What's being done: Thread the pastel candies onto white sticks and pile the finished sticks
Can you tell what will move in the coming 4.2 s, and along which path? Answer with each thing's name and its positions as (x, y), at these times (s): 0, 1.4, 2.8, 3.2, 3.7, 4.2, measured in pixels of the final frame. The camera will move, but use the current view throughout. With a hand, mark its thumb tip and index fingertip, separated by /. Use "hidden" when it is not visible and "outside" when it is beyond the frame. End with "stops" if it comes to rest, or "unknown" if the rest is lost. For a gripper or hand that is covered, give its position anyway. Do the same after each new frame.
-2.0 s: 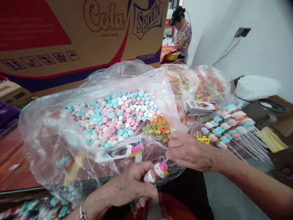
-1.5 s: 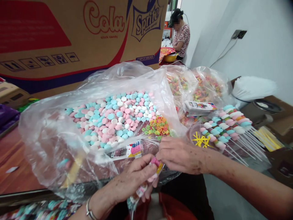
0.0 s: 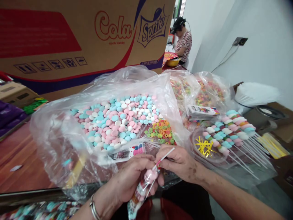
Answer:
pastel candy skewer in printed wrapper: (144, 187) (170, 166) (158, 170) (157, 168) (159, 169) (159, 170)
left hand: (156, 166)/(161, 172) (168, 173)/(171, 177) (166, 161)/(160, 171) (165, 161)/(160, 170) (168, 162)/(162, 171) (168, 161)/(163, 170)
right hand: (159, 164)/(156, 167) (180, 166)/(182, 170) (206, 140)/(200, 140) (210, 138)/(201, 137) stops

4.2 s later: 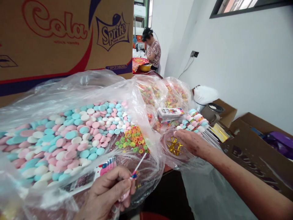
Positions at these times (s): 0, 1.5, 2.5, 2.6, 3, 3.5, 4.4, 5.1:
pastel candy skewer in printed wrapper: (125, 193) hidden (127, 200) (126, 199) (116, 207) (108, 195) (89, 170) hidden
gold twist tie: hidden (176, 139) (132, 167) (130, 167) hidden hidden hidden hidden
right hand: (179, 138)/(173, 138) (181, 141)/(175, 139) (139, 168)/(139, 180) (138, 168)/(137, 178) (138, 188)/(136, 185) (136, 172)/(132, 172) (90, 193)/(81, 197) (120, 190)/(109, 197)

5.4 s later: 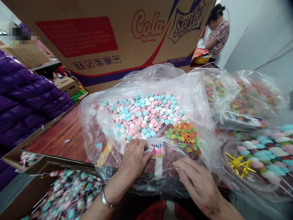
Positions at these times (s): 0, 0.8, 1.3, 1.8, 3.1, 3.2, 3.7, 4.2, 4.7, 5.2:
clear printed candy wrapper: (152, 150) (168, 156) (177, 161) (176, 162) hidden hidden hidden (170, 155) (166, 157) (167, 158)
pastel candy skewer: hidden hidden hidden hidden hidden hidden (272, 156) (272, 152) (206, 156) (203, 159)
left hand: (150, 150)/(147, 151) (168, 156)/(169, 151) (176, 161)/(172, 166) (178, 162)/(175, 165) unknown
right hand: (182, 169)/(173, 167) (179, 157)/(175, 160) (184, 157)/(184, 162) (186, 155)/(198, 169) (280, 169)/(274, 160) outside/(282, 161) outside outside (268, 179)/(253, 168) (262, 174)/(246, 165)

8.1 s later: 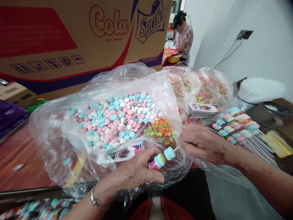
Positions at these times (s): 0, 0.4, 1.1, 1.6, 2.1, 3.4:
clear printed candy wrapper: (145, 174) (142, 177) (148, 187) (147, 179) (152, 181) (152, 166)
pastel candy skewer: (157, 163) (152, 165) (157, 178) (154, 170) (154, 177) (152, 164)
left hand: (168, 181)/(165, 161) (167, 181)/(166, 158) (173, 198)/(168, 168) (171, 186)/(167, 163) (171, 183)/(167, 174) (156, 149)/(157, 156)
right hand: (184, 143)/(189, 151) (178, 147)/(184, 155) (179, 152)/(186, 162) (178, 151)/(182, 161) (167, 164)/(176, 170) (155, 154)/(158, 153)

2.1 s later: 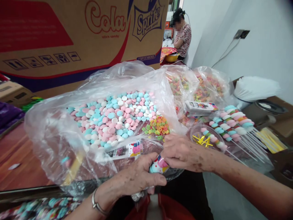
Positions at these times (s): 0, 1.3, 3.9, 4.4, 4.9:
clear printed candy wrapper: (149, 177) (149, 163) hidden hidden hidden
pastel candy skewer: (151, 174) (149, 161) hidden hidden hidden
left hand: (168, 179)/(164, 171) (153, 147)/(154, 153) unknown
right hand: (164, 161)/(173, 166) (153, 151)/(156, 150) (202, 127)/(202, 133) (201, 137)/(198, 139) (204, 129)/(203, 135)

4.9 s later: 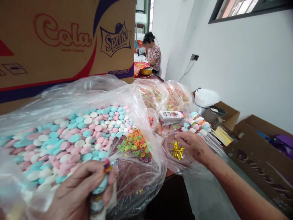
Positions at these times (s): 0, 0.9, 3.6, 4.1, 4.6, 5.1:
clear printed candy wrapper: hidden (126, 192) (90, 187) hidden hidden hidden
pastel candy skewer: hidden (126, 189) (91, 185) hidden hidden hidden
gold twist tie: (178, 142) (132, 166) hidden hidden hidden hidden
right hand: (178, 139)/(178, 144) (138, 168)/(139, 178) (100, 193)/(95, 205) outside (118, 208)/outside (118, 211)/outside

